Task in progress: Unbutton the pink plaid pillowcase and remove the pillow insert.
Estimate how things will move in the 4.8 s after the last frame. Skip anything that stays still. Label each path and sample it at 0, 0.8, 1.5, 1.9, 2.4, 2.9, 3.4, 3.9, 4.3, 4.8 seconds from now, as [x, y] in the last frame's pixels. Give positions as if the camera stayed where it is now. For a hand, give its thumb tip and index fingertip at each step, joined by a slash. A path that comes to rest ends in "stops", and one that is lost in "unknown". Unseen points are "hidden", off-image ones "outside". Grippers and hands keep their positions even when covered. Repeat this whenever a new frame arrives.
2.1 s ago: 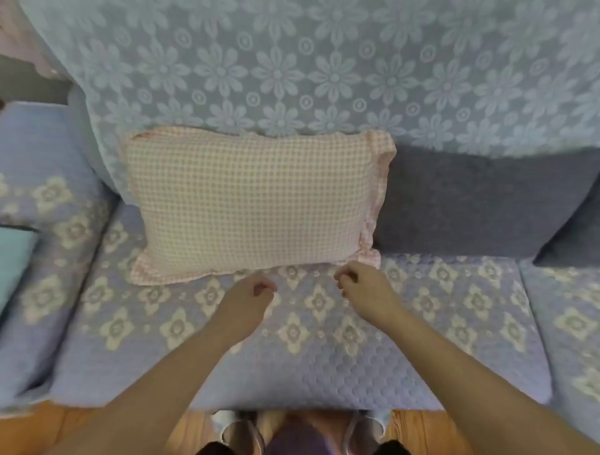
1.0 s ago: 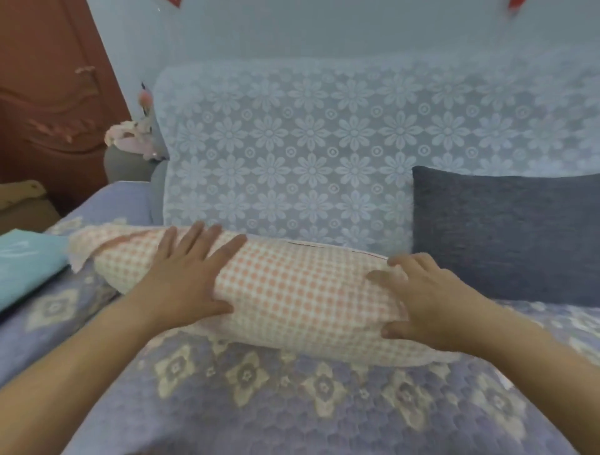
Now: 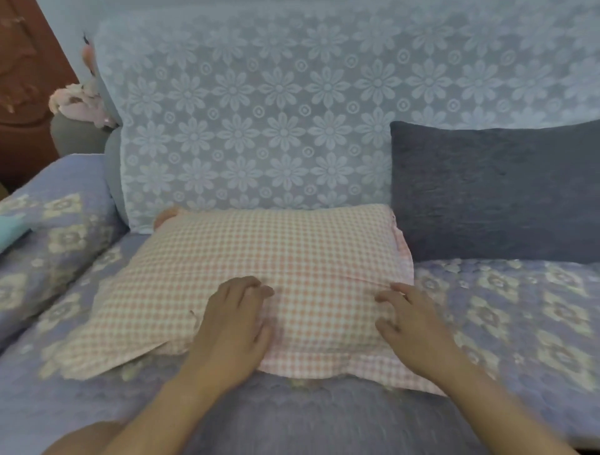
pink plaid pillowcase: [267, 281] [267, 286] [312, 274] [299, 302] [302, 308] [313, 308] [316, 309] [316, 310] [323, 312] [302, 309]
left hand: [262, 321]/[267, 295] [289, 244]/[293, 254] [351, 256]/[346, 267] [354, 304]/[362, 301] [380, 369]/[370, 359] [403, 353]/[391, 336] [400, 342]/[396, 338] [388, 340]/[387, 339] [312, 295]/[308, 293] [299, 291]/[303, 292]
right hand: [378, 315]/[375, 297] [403, 277]/[396, 277] [413, 288]/[408, 290] [402, 339]/[394, 341] [400, 339]/[399, 333] [403, 333]/[406, 321] [400, 339]/[403, 325] [397, 340]/[390, 338] [448, 330]/[450, 335] [329, 309]/[330, 287]

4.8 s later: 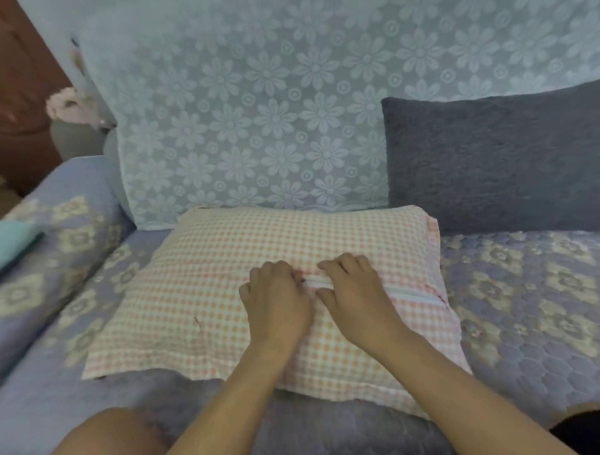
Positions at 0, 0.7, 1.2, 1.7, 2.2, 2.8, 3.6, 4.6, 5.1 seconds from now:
pink plaid pillowcase: [291, 291] [249, 316] [270, 319] [271, 330] [267, 341] [276, 334] [250, 358] [244, 285] [287, 268]
white pillow insert: hidden [286, 294] [257, 317] [257, 317] [257, 317] [257, 317] [257, 317] [229, 333] [267, 311]
left hand: [290, 274]/[294, 275] [130, 293]/[133, 311] [117, 329]/[116, 340] [155, 318]/[160, 302] [154, 319]/[160, 305] [171, 329]/[180, 315] [242, 374]/[238, 378] [282, 387]/[296, 373] [402, 323]/[434, 319]
right hand: [320, 289]/[322, 268] [186, 292]/[186, 266] [207, 281]/[213, 287] [213, 398]/[210, 376] [218, 438]/[237, 442] [199, 392]/[203, 384] [315, 302]/[307, 294] [382, 277]/[376, 267] [478, 360]/[454, 348]

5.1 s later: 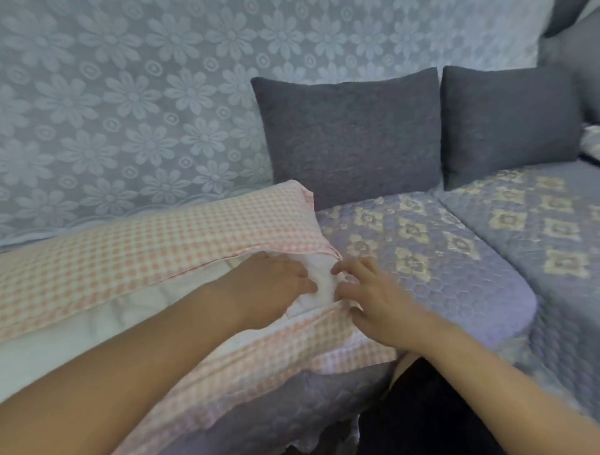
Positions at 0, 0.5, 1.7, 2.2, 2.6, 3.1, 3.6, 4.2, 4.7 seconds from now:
pink plaid pillowcase: [169, 263] [192, 249] [153, 255] [158, 262] [148, 247] [182, 253] [150, 253] [128, 247] [180, 217]
white pillow insert: [150, 314] [189, 316] [221, 334] [183, 338] [197, 331] [210, 324] [219, 324] [233, 328] [241, 327]
left hand: [294, 291]/[321, 281] [350, 331]/[343, 302] [279, 251]/[289, 248] [318, 339]/[335, 335] unknown
right hand: [357, 306]/[339, 302] [378, 309]/[369, 309] [335, 302]/[336, 292] [328, 252]/[321, 247] [329, 235]/[325, 241] [335, 242]/[338, 253] [336, 220]/[320, 225] [304, 234]/[295, 220] [228, 314]/[244, 287]

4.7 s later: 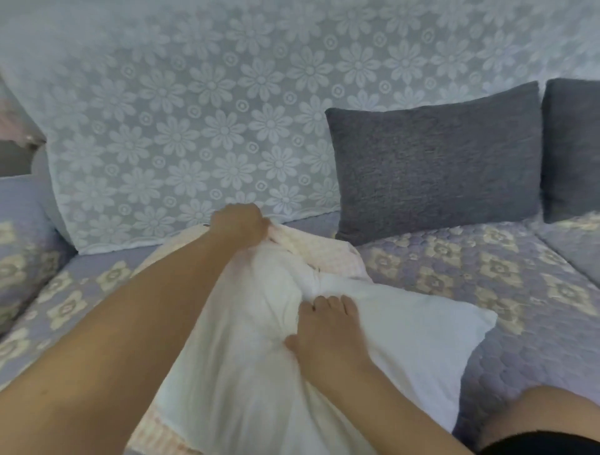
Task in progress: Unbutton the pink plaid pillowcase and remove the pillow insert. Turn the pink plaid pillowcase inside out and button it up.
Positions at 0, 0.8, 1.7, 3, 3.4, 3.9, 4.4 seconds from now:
pink plaid pillowcase: [253, 239] [175, 334] [220, 366] [226, 384] [226, 384] [225, 399] [380, 292]
white pillow insert: [300, 352] [322, 312] [303, 297] [315, 281] [173, 236] [151, 284] [151, 284]
left hand: [264, 216]/[253, 226] [153, 278]/[153, 284] [109, 328]/[107, 326] [204, 257]/[192, 266] [29, 202]/outside [236, 444]/[244, 423] [235, 166]/[234, 206]
right hand: [290, 338]/[305, 313] [358, 269]/[359, 258] [337, 222]/[340, 236] [425, 262]/[463, 270] [316, 168]/[324, 181] [343, 326]/[356, 306] [515, 37]/[507, 38]

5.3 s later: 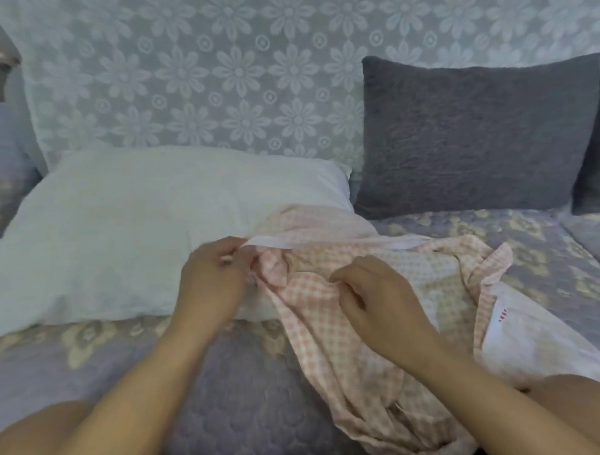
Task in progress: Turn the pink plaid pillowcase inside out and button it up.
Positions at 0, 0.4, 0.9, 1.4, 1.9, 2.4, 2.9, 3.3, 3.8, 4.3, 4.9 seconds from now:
pink plaid pillowcase: [394, 324] [368, 340] [381, 364] [371, 346] [559, 52] outside outside hidden [514, 32] [234, 303] [291, 274]
left hand: [247, 248]/[258, 251] [248, 265]/[269, 264] [280, 285]/[303, 298] [361, 333]/[333, 316] outside/[445, 9] unknown
right hand: [342, 281]/[327, 272] [321, 303]/[327, 300] [309, 278]/[312, 262] [373, 186]/[354, 171] unknown

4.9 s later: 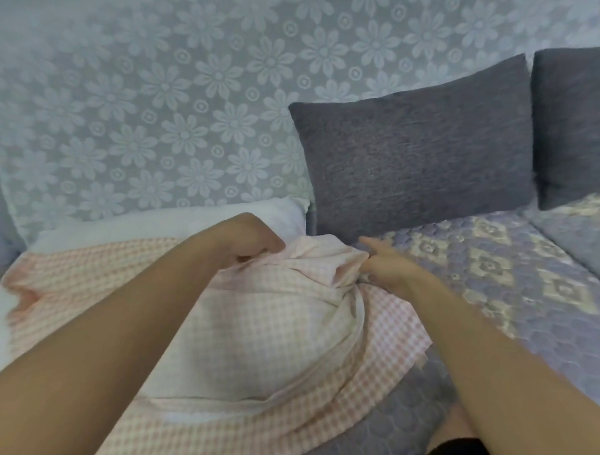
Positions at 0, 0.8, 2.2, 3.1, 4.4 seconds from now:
pink plaid pillowcase: [225, 333] [196, 361] [200, 393] [249, 315] [237, 334]
left hand: [282, 252]/[275, 255] [256, 421]/[270, 410] [238, 338]/[240, 344] [219, 198]/[189, 212] [383, 440]/[383, 437]
right hand: [353, 265]/[358, 240] [426, 343]/[394, 356] [308, 326]/[286, 302] outside/[439, 4] [483, 325]/[485, 318]

